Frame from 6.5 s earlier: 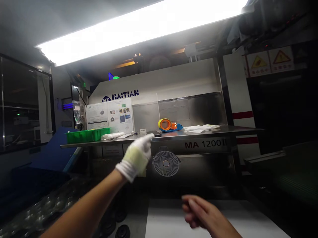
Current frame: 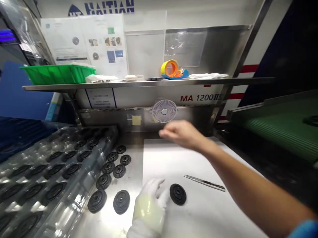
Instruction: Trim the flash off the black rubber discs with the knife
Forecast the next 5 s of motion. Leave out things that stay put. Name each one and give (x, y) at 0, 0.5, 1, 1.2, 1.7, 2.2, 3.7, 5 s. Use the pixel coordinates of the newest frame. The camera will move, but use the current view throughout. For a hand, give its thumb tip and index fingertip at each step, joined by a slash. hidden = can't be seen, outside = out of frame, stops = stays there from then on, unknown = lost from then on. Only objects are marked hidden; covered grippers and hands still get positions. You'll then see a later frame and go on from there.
black rubber disc: (178, 194) (179, 197) (175, 174) (174, 183) outside (160, 237) (158, 237) (158, 235)
slim metal knife: (205, 183) (214, 180) (237, 151) (204, 180) (168, 226) (161, 237) outside outside
left hand: (168, 189)/(164, 178) (172, 197)/(169, 185) (159, 164)/(160, 157) (155, 167)/(158, 163) (144, 203)/(147, 197) (138, 208)/(136, 197) (141, 210)/(139, 194) (140, 207)/(137, 199)
right hand: (161, 132)/(165, 135) (206, 179)/(206, 181) (225, 153)/(218, 158) (198, 180)/(195, 187) (172, 225)/outside outside outside outside

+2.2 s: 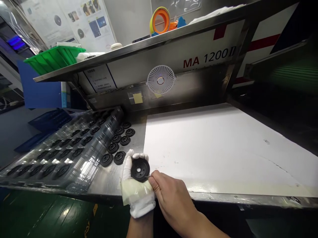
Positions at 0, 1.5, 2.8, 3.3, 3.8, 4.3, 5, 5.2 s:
left hand: (131, 159)/(130, 152) (135, 161)/(135, 152) (135, 160)/(133, 155) (136, 158)/(135, 156) (136, 159)/(137, 157) stops
right hand: (151, 179)/(154, 189) (150, 183)/(152, 191) (150, 185)/(152, 192) (151, 184)/(153, 191) (153, 183)/(155, 190) (158, 179)/(160, 186) (158, 179)/(160, 188) (157, 184)/(159, 193)

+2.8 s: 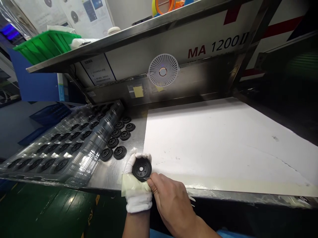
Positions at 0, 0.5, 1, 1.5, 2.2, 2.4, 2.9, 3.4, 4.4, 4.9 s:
slim metal knife: (148, 178) (149, 178) (152, 176) (156, 172) (155, 175) (154, 176) (153, 178) (168, 168) (187, 152) (150, 179)
right hand: (151, 182)/(152, 188) (152, 180)/(153, 187) (154, 179)/(156, 187) (159, 175)/(160, 182) (159, 176)/(161, 184) (157, 180)/(159, 189) (156, 179)/(160, 192) (173, 169)/(169, 172) (176, 161)/(180, 153) (154, 180)/(156, 188)

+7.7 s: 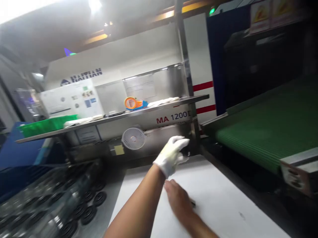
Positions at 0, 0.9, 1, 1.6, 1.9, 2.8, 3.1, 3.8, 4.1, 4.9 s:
slim metal knife: (191, 202) outside outside outside outside outside outside outside outside outside
left hand: (188, 141)/(186, 139) outside outside outside outside outside outside outside outside outside
right hand: (165, 183)/(166, 187) outside outside outside outside outside outside outside outside outside

